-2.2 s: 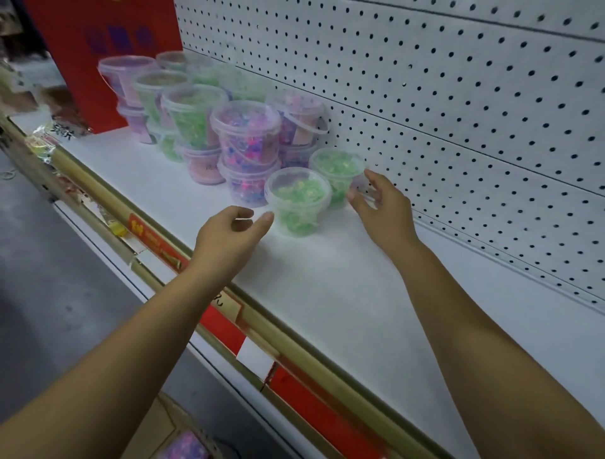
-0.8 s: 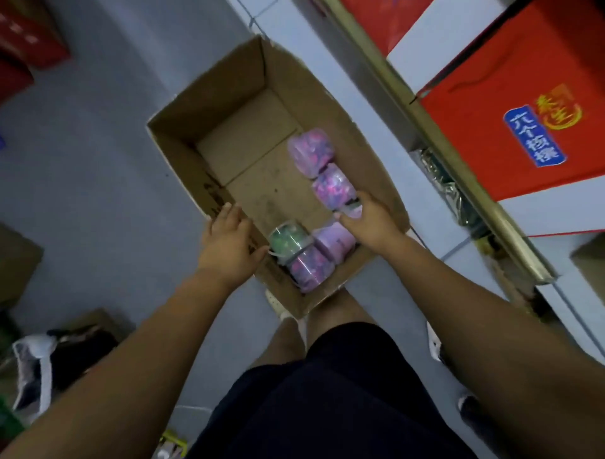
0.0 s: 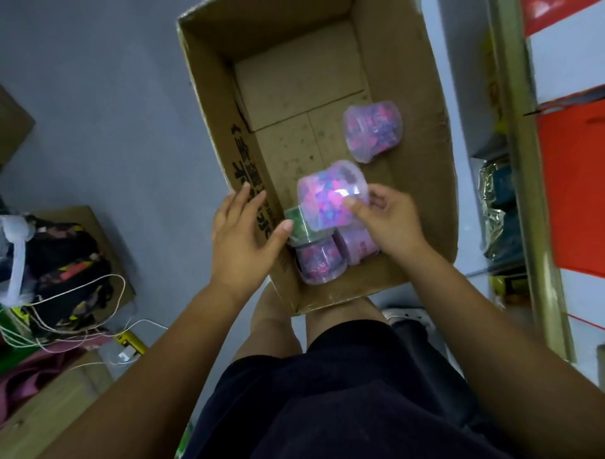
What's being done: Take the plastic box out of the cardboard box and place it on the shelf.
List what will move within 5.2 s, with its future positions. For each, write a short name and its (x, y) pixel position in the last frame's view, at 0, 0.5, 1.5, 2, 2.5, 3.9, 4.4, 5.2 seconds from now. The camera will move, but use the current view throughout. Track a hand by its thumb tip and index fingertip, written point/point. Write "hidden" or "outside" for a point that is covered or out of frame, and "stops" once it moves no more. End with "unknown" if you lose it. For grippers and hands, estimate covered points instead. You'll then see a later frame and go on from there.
clear tub of pink and purple pieces: (332, 196) (237, 236) (177, 264) (175, 241) hidden hidden hidden hidden
clear tub of green pieces: (303, 225) (303, 225) (297, 220) (305, 327) hidden hidden hidden hidden
left hand: (289, 221)/(263, 191) (226, 237)/(213, 225) (163, 276)/(143, 249) (154, 326)/(72, 203) unknown
right hand: (347, 205)/(350, 200) (310, 204)/(319, 197) (295, 233)/(328, 191) (358, 345)/(369, 292) unknown

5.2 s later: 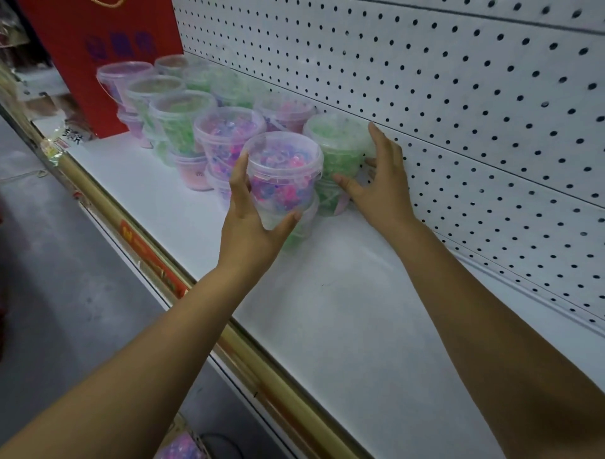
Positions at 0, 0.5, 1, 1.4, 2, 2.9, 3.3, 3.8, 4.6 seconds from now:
left hand: (301, 212)/(241, 154) (208, 313)/(180, 255) outside outside outside outside outside outside outside
right hand: (334, 177)/(370, 128) (280, 290)/(325, 228) outside outside outside outside outside outside outside

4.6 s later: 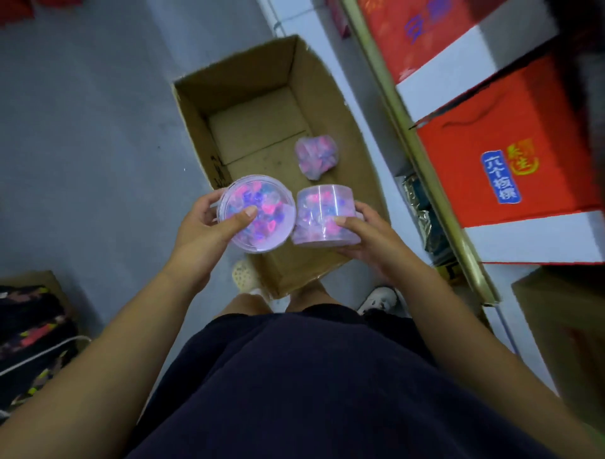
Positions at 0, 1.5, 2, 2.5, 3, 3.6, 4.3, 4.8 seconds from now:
clear tub of pink and purple pieces: (256, 214) outside outside outside outside outside stops
clear tub of pink and purple pieces: (325, 216) outside outside outside outside hidden hidden hidden
left hand: (253, 207)/(234, 190) outside outside outside outside outside (321, 163)/(328, 133) (303, 161)/(312, 142)
right hand: (336, 222)/(338, 205) outside outside outside outside outside (353, 228)/(368, 222) (322, 221)/(361, 213)

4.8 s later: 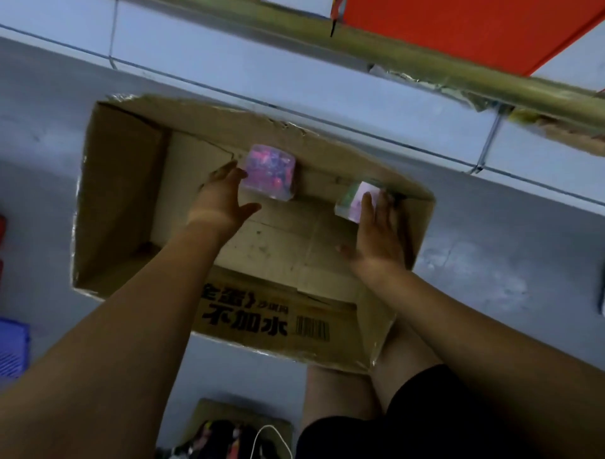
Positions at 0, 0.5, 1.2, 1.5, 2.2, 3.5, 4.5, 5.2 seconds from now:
clear tub of pink and purple pieces: (268, 172) (256, 194) (196, 256) (37, 280) hidden hidden hidden hidden
clear tub of green pieces: (360, 203) (353, 212) (367, 257) (442, 253) hidden hidden hidden hidden
left hand: (257, 207)/(246, 174) (261, 211)/(248, 208) (163, 307)/(178, 294) unknown
right hand: (339, 242)/(371, 190) (347, 228)/(370, 189) (373, 284)/(422, 237) unknown

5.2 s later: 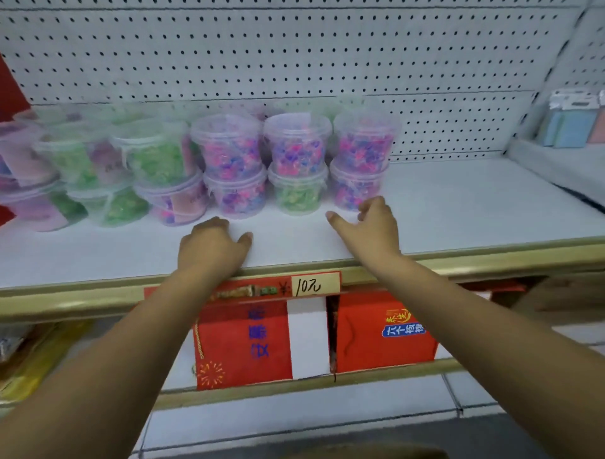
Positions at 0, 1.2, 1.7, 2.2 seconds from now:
left hand: (249, 232)/(225, 231) (253, 226)/(224, 200) (166, 234)/(158, 211) (82, 226)/(79, 209)
right hand: (329, 214)/(360, 207) (280, 196)/(323, 188) (208, 231)/(261, 213) (143, 213)/(196, 206)

